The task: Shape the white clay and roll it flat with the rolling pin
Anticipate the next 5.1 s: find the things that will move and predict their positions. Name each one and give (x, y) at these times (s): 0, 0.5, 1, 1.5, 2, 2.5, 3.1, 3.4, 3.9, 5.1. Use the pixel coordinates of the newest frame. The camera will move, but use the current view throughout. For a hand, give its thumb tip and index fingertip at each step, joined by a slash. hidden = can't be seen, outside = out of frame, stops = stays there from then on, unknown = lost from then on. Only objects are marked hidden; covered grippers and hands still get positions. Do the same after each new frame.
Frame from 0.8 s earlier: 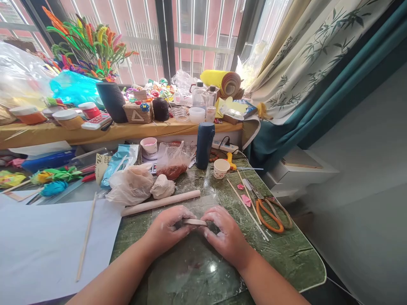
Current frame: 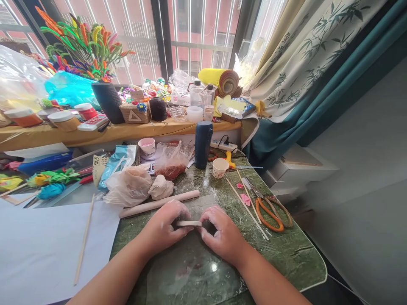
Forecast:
white clay disc: (189, 224) (193, 225) (198, 223) (177, 226) (191, 235) (174, 228) (174, 238) (193, 226) (224, 208) (175, 228)
left hand: (190, 226)/(190, 223) (191, 228)/(191, 227) (191, 222)/(192, 208) (165, 201)/(192, 202) (198, 258)/(193, 205) (160, 206)/(187, 197) (169, 199)/(192, 200) (172, 235)/(187, 202) (175, 201)/(179, 204) (167, 199)/(190, 197)
right hand: (204, 230)/(202, 229) (204, 230)/(202, 225) (203, 227)/(205, 228) (184, 244)/(184, 224) (210, 205)/(179, 205) (194, 224)/(194, 199) (172, 253)/(179, 206) (198, 215)/(185, 212) (231, 198)/(218, 187) (181, 245)/(189, 202)

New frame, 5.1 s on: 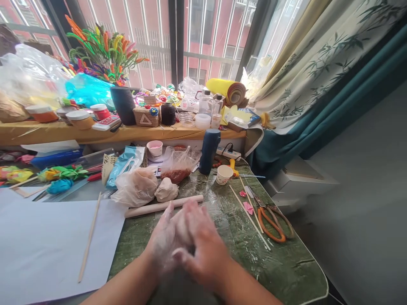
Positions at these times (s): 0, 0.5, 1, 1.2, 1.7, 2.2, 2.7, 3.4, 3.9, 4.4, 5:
white clay disc: (184, 230) (201, 230) (181, 229) (181, 228) (191, 238) (201, 226) (211, 222) (199, 231) stops
left hand: (176, 200)/(198, 201) (191, 218)/(193, 199) (171, 201)/(193, 197) (175, 203)/(191, 195) (183, 209)/(202, 205) (200, 225)/(201, 214) (185, 208)/(192, 207) (175, 198)/(181, 204) (201, 259)/(205, 216) (202, 256)/(204, 212) (194, 272)/(198, 206)
right hand: (190, 247)/(198, 206) (216, 209)/(194, 207) (200, 227)/(204, 205) (203, 225)/(203, 222) (198, 237)/(197, 234) (213, 219)/(207, 219) (227, 214)/(212, 211) (204, 254)/(201, 222) (205, 251)/(207, 215) (206, 247)/(206, 215) (200, 254)/(198, 215)

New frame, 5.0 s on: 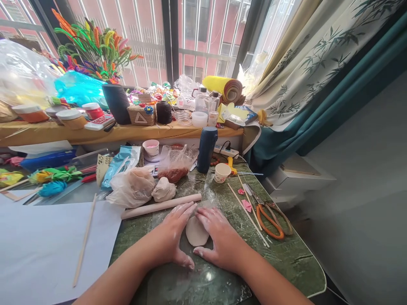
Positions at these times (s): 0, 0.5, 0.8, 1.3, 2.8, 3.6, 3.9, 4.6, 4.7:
white clay disc: (197, 231) (194, 235) (196, 237) (208, 244) (229, 219) (231, 221) (234, 223) (233, 219) (230, 218)
left hand: (192, 272)/(195, 205) (194, 269)/(193, 204) (194, 266)/(194, 206) (193, 268)/(195, 207) (196, 264)/(198, 210) (196, 267)/(199, 209) (196, 270)/(197, 210) stops
right hand: (198, 254)/(195, 214) (186, 251)/(186, 234) (189, 253)/(189, 238) (204, 261)/(197, 241) (221, 218)/(227, 205) (228, 233)/(223, 206) (232, 240)/(227, 213) (237, 212)/(234, 208) (238, 212)/(235, 208)

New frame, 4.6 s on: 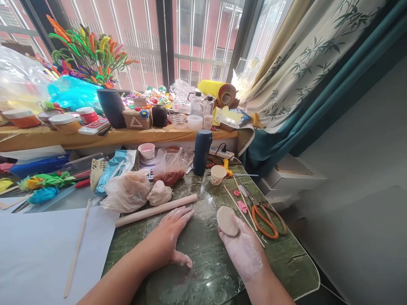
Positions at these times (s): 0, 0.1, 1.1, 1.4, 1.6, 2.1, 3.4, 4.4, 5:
white clay disc: (228, 221) (225, 220) (192, 231) hidden hidden hidden (230, 221) (215, 226) (194, 229)
left hand: (190, 274)/(194, 214) (189, 275)/(194, 213) (174, 210)/(180, 208) (179, 210)/(184, 212) (180, 211)/(185, 213) (183, 214)/(186, 213) (185, 217)/(187, 212) (185, 217)/(187, 213) (178, 210)/(185, 209)
right hand: (232, 214)/(229, 210) (233, 214)/(230, 210) (202, 238)/(198, 219) (179, 242)/(179, 228) (177, 242)/(180, 232) (186, 238)/(188, 234) (230, 231)/(227, 208) (225, 216)/(216, 214) (202, 257)/(193, 237)

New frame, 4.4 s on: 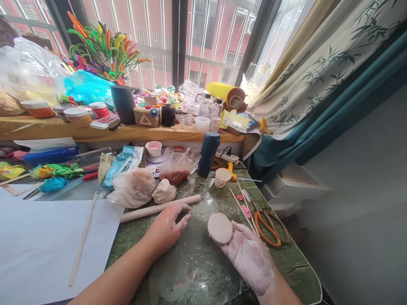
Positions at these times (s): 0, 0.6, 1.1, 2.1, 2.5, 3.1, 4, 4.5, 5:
white clay disc: (220, 228) (197, 229) hidden hidden (228, 229) (240, 232) (229, 201) hidden hidden
left hand: (189, 216)/(191, 213) (183, 208)/(190, 209) (186, 211)/(190, 209) (190, 218)/(191, 211) (190, 218)/(191, 210) stops
right hand: (231, 219)/(221, 216) (205, 258)/(197, 237) (183, 240)/(182, 230) (208, 242)/(208, 239) (221, 226)/(223, 223) (236, 243)/(235, 226) (229, 236)/(224, 216) (189, 245)/(186, 226) (194, 235)/(194, 233)

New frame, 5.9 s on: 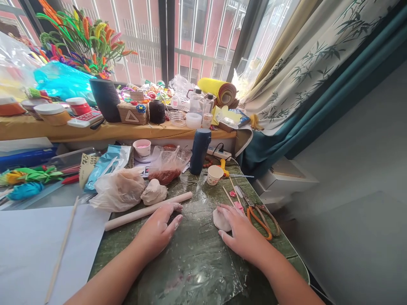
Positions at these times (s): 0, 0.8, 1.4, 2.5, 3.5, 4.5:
white clay disc: (223, 219) (232, 228) (220, 218) hidden hidden (234, 241)
left hand: (180, 217)/(183, 212) (183, 226)/(186, 213) (168, 208)/(175, 204) (174, 209)/(177, 209) (179, 214)/(181, 212) (180, 215)/(182, 212)
right hand: (220, 231)/(216, 208) (228, 223)/(227, 214) (231, 209)/(226, 201) (171, 254)/(172, 246) (201, 254)/(197, 250) (238, 260)/(225, 227)

